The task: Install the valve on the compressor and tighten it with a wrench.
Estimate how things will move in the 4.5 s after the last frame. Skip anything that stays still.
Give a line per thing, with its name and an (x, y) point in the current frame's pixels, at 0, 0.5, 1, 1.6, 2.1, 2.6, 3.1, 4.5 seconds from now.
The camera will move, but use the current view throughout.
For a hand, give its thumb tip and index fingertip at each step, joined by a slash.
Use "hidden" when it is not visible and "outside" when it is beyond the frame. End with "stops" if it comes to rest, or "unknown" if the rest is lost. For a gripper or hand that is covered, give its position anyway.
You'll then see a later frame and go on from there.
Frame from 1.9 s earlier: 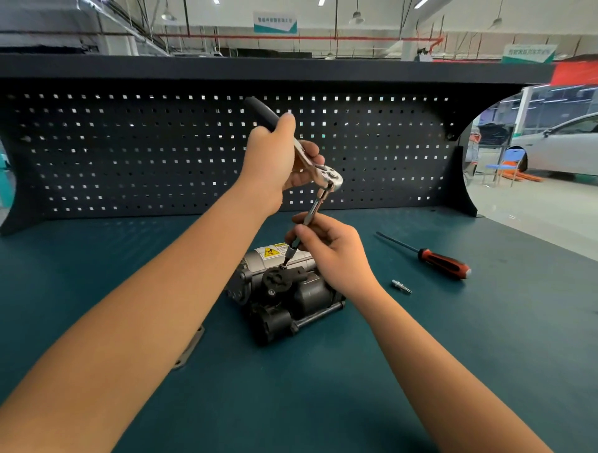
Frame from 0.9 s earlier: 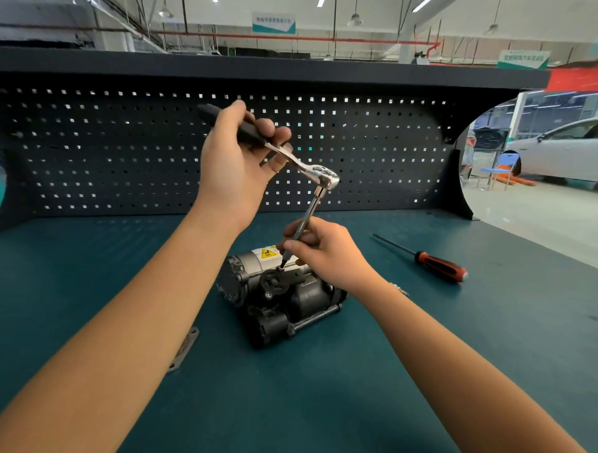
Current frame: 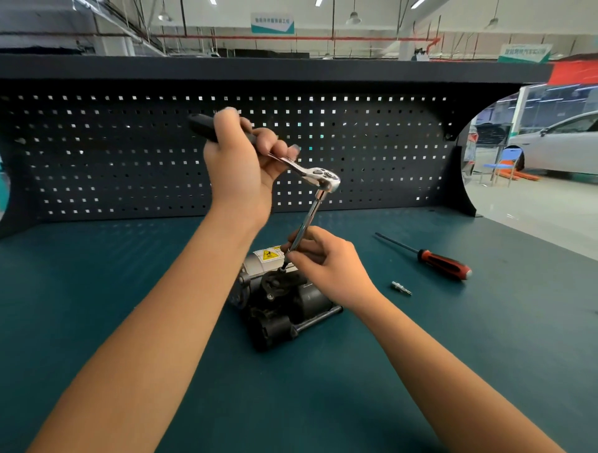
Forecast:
ratchet wrench with extension bar: (308, 173) (324, 193) (313, 192) (289, 176) (321, 209) (333, 262) (304, 200) (290, 163)
left hand: (243, 119)/(253, 130) (267, 100)/(279, 125) (285, 171)/(310, 200) (216, 110)/(225, 142) (275, 122)/(266, 158) (296, 183)/(296, 217) (211, 117)/(235, 148) (223, 105)/(238, 123)
right hand: (288, 254)/(288, 243) (287, 255)/(288, 249) (281, 267)/(282, 261) (257, 293)/(276, 249) (260, 294)/(275, 259) (248, 299)/(263, 282) (287, 253)/(285, 244) (287, 228)/(292, 239)

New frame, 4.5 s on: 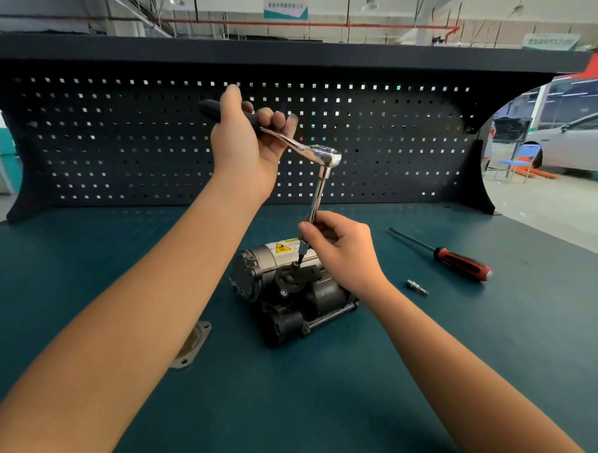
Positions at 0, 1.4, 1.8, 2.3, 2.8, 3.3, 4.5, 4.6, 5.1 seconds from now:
ratchet wrench with extension bar: (308, 151) (331, 160) (318, 167) (315, 175) (312, 175) (305, 162) (345, 220) (330, 213) (282, 187)
black and silver compressor: (296, 288) (296, 288) (296, 288) (296, 288) (303, 285) (303, 284) (311, 285) (310, 285) (303, 285)
left hand: (239, 87)/(255, 107) (303, 93)/(312, 108) (281, 89)/(285, 108) (283, 147)/(296, 183) (238, 117)/(275, 175) (222, 75)/(248, 122) (295, 182)/(304, 222) (262, 167)/(276, 214) (201, 135)/(212, 179)
right hand: (303, 221)/(307, 232) (299, 231)/(298, 240) (296, 238)/(293, 240) (292, 236)/(293, 238) (262, 298)/(287, 242) (265, 295)/(288, 240) (265, 295)/(284, 276) (262, 295)/(286, 279) (259, 295)/(285, 276)

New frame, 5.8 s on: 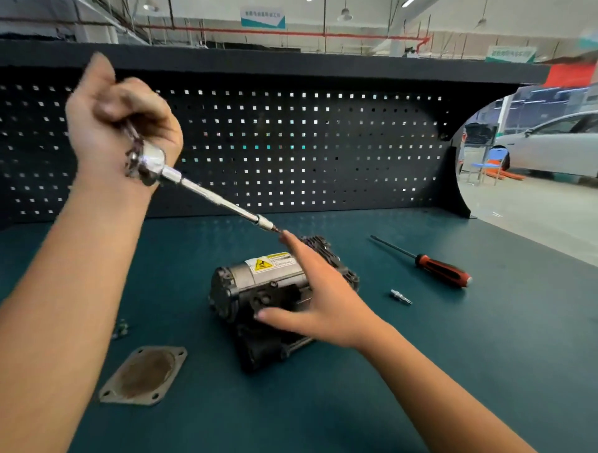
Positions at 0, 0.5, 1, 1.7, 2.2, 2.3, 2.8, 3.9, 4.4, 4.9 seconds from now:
ratchet wrench with extension bar: (145, 159) (243, 173) (252, 171) (265, 167) (266, 168) (267, 170) (265, 170) (287, 174) (290, 177) (303, 178)
left hand: (119, 57)/(105, 101) (168, 104)/(177, 128) (187, 102)/(191, 125) (203, 97)/(208, 124) (207, 96)/(211, 122) (208, 95)/(213, 122) (203, 98)/(210, 125) (213, 130)/(222, 139) (214, 121)/(220, 126) (243, 111)/(245, 119)
right hand: (257, 317)/(281, 228) (272, 241)/(266, 232) (271, 240)/(265, 233) (276, 240)/(270, 240) (277, 239)/(271, 243) (277, 240)/(268, 243) (276, 240)/(269, 245) (274, 251)/(276, 246) (271, 256)/(275, 256) (272, 253)/(276, 256)

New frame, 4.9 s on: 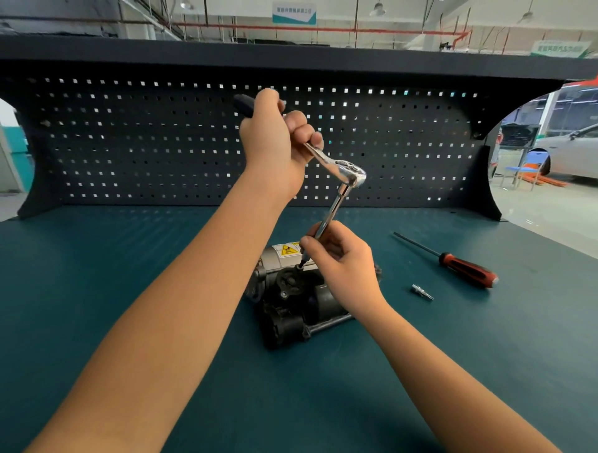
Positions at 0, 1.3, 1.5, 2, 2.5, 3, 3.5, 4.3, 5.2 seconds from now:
ratchet wrench with extension bar: (334, 166) (312, 174) (315, 169) (310, 172) (307, 169) (301, 172) (309, 205) (276, 180) (298, 206)
black and silver compressor: (305, 292) (313, 290) (314, 289) (314, 287) (314, 285) (315, 285) (317, 290) stops
left hand: (281, 102)/(283, 109) (227, 106)/(239, 122) (244, 116)/(246, 113) (232, 111)/(241, 112) (250, 109)/(257, 103) (277, 104)/(293, 102) (235, 119)/(245, 131) (220, 114)/(215, 123) (222, 101)/(228, 135)
right hand: (300, 238)/(304, 239) (292, 239)/(288, 236) (293, 232)/(284, 229) (294, 237)/(286, 245) (294, 239)/(291, 253) (286, 243)/(275, 243) (262, 261)/(281, 244) (249, 300)/(298, 242) (248, 297)/(287, 270)

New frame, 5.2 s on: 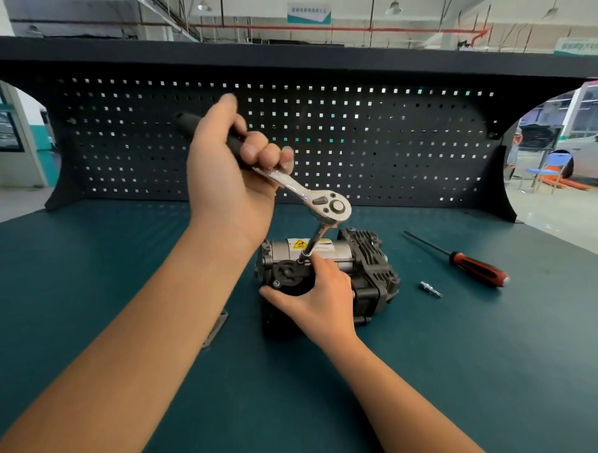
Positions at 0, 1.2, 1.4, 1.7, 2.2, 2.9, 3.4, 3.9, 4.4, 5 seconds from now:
ratchet wrench with extension bar: (309, 197) (303, 155) (290, 157) (320, 155) (321, 159) (309, 160) (299, 165) (300, 164) (270, 174) (256, 181)
black and silver compressor: (323, 281) (319, 282) (319, 282) (319, 282) (321, 279) (324, 283) (324, 284) (325, 285) (324, 286) (325, 294)
left hand: (240, 97)/(245, 128) (224, 107)/(232, 114) (224, 118)/(232, 124) (258, 95)/(271, 105) (264, 91)/(275, 103) (265, 88)/(275, 102) (270, 103)/(253, 109) (280, 106)/(270, 102) (220, 89)/(229, 113) (233, 129)/(245, 136)
right hand: (259, 286)/(297, 262) (309, 231)/(299, 218) (305, 233)/(295, 222) (300, 221)/(297, 229) (292, 196)/(310, 224) (282, 201)/(299, 232) (282, 205)/(298, 242) (282, 202)/(295, 236) (265, 207)/(280, 241) (250, 254)/(273, 250)

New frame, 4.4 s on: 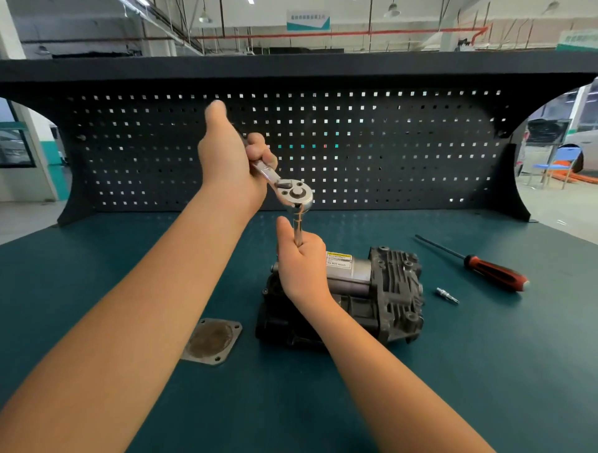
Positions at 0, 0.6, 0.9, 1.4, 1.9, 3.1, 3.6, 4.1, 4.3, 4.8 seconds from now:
ratchet wrench with extension bar: (281, 187) (268, 194) (281, 192) (286, 191) (287, 187) (271, 195) (263, 193) (275, 208) (231, 197) (217, 200)
left hand: (230, 104)/(239, 128) (244, 143)/(256, 150) (272, 164)/(271, 156) (284, 169)/(290, 153) (323, 174)/(348, 168) (324, 178)/(346, 177) (281, 166)/(285, 154) (336, 189)/(360, 188) (246, 171)/(240, 165) (232, 184)/(232, 173)
right hand: (276, 219)/(294, 253) (263, 268)/(286, 262) (310, 343)/(319, 277) (320, 352)/(336, 298) (319, 351)/(336, 297) (320, 319)/(336, 293) (324, 309)/(335, 294) stops

